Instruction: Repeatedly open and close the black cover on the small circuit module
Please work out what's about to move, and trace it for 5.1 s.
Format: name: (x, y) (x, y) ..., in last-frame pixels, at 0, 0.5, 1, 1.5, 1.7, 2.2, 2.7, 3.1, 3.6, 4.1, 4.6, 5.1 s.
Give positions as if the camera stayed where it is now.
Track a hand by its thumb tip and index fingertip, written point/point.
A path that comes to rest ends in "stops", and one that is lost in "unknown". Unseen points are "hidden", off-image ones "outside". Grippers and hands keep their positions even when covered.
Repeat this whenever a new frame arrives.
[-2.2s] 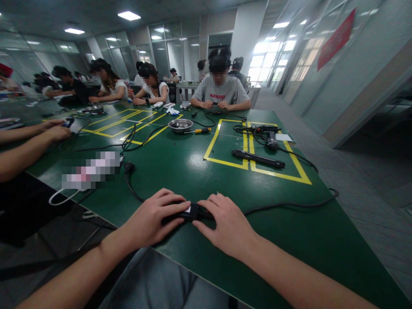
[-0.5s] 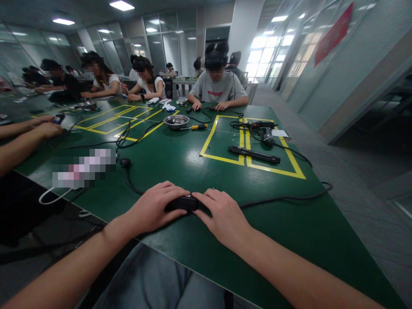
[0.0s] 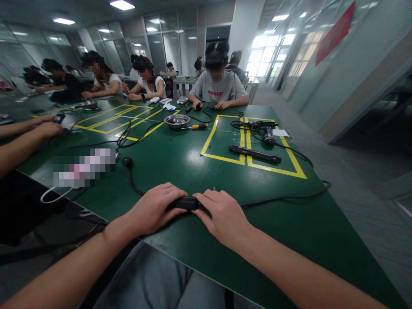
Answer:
black cover with white label: (187, 201) (186, 201) (186, 201) (185, 204) (185, 203) (185, 183) stops
left hand: (187, 209)/(188, 201) (187, 208)/(190, 198) (187, 208)/(191, 198) (185, 211)/(191, 198) (181, 201)/(188, 193) (184, 187)/(186, 180) (172, 208)/(178, 198) (174, 209)/(179, 198) (166, 199)/(166, 203) (167, 200)/(167, 203) (169, 199)/(167, 205) (186, 188)/(194, 182)
right hand: (193, 207)/(191, 201) (194, 208)/(191, 197) (194, 207)/(190, 197) (192, 216)/(191, 194) (194, 216)/(193, 191) (199, 212)/(198, 203) (193, 213)/(191, 202) (194, 213)/(192, 201) (204, 207)/(199, 207) (204, 208)/(199, 209) stops

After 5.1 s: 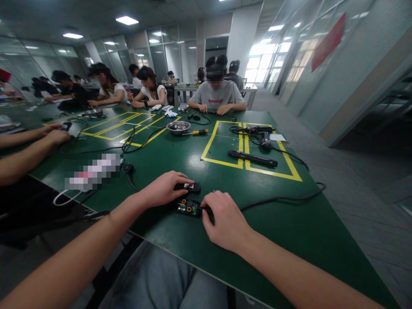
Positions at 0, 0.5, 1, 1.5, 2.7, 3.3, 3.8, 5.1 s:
black cover with white label: (189, 187) (190, 205) (190, 197) (190, 188) (190, 188) (190, 206) (191, 205) (186, 194)
left hand: (187, 191)/(195, 186) (184, 211)/(195, 204) (185, 199)/(191, 193) (180, 202)/(184, 196) (174, 204)/(176, 207) (187, 208)/(198, 202) (188, 209)/(195, 202) (173, 208)/(174, 212)
right hand: (205, 211)/(202, 213) (205, 211)/(204, 213) (205, 211)/(205, 212) (195, 216)/(194, 204) (208, 211)/(208, 217) (206, 217)/(207, 215) (206, 219)/(203, 204) (207, 214)/(206, 216)

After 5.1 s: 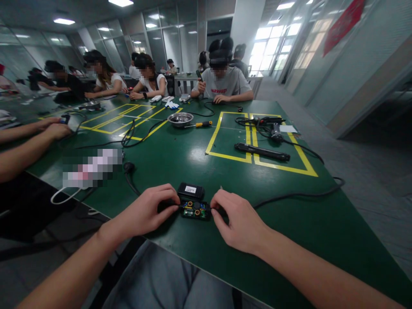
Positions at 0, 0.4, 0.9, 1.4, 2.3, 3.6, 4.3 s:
black cover with white label: (191, 191) (192, 191) (193, 196) (197, 206) (191, 186) (194, 184) (196, 204)
left hand: (178, 205)/(179, 210) (181, 198)/(186, 201) (186, 200)/(195, 193) (189, 210)/(199, 204) (184, 209)/(191, 199) (188, 188)/(195, 183) (190, 205)/(201, 199)
right hand: (213, 211)/(213, 214) (213, 210)/(214, 215) (212, 212)/(213, 214) (213, 213)/(208, 204) (204, 213)/(202, 202) (215, 209)/(213, 211) (215, 210)/(215, 210)

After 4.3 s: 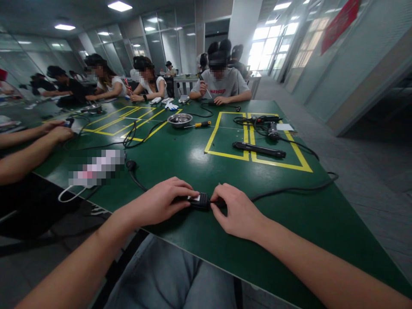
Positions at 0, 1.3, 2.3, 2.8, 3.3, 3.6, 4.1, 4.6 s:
black cover with white label: (196, 199) (194, 187) (193, 189) (199, 202) (195, 179) (196, 184) stops
left hand: (190, 200)/(201, 195) (180, 201)/(184, 200) (185, 194)/(198, 188) (189, 204)/(204, 203) (189, 188)/(196, 182) (190, 191)/(195, 188) (189, 205)/(192, 197) (180, 199)/(182, 204)
right hand: (214, 205)/(215, 205) (211, 207)/(209, 202) (214, 209)/(214, 208) (215, 208)/(211, 201) (214, 203)/(207, 183) (206, 207)/(203, 194) (205, 209)/(203, 198) (215, 202)/(216, 206)

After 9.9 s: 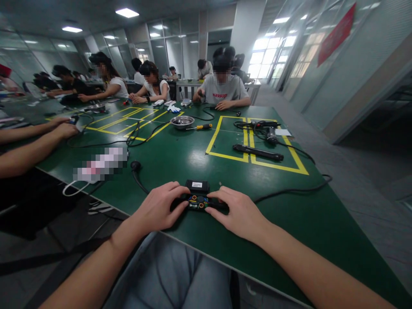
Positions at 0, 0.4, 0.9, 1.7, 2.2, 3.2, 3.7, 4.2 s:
left hand: (186, 202)/(190, 197) (179, 198)/(180, 204) (193, 187)/(199, 181) (195, 195)/(202, 191) (190, 198)/(194, 190) (182, 203)/(187, 198) (182, 198)/(186, 201) (192, 195)/(202, 188)
right hand: (208, 208)/(205, 199) (219, 204)/(220, 208) (219, 206)/(219, 208) (218, 208)/(221, 208) (208, 213)/(207, 200) (213, 210)/(209, 200) (218, 206)/(218, 208) (219, 208)/(218, 208)

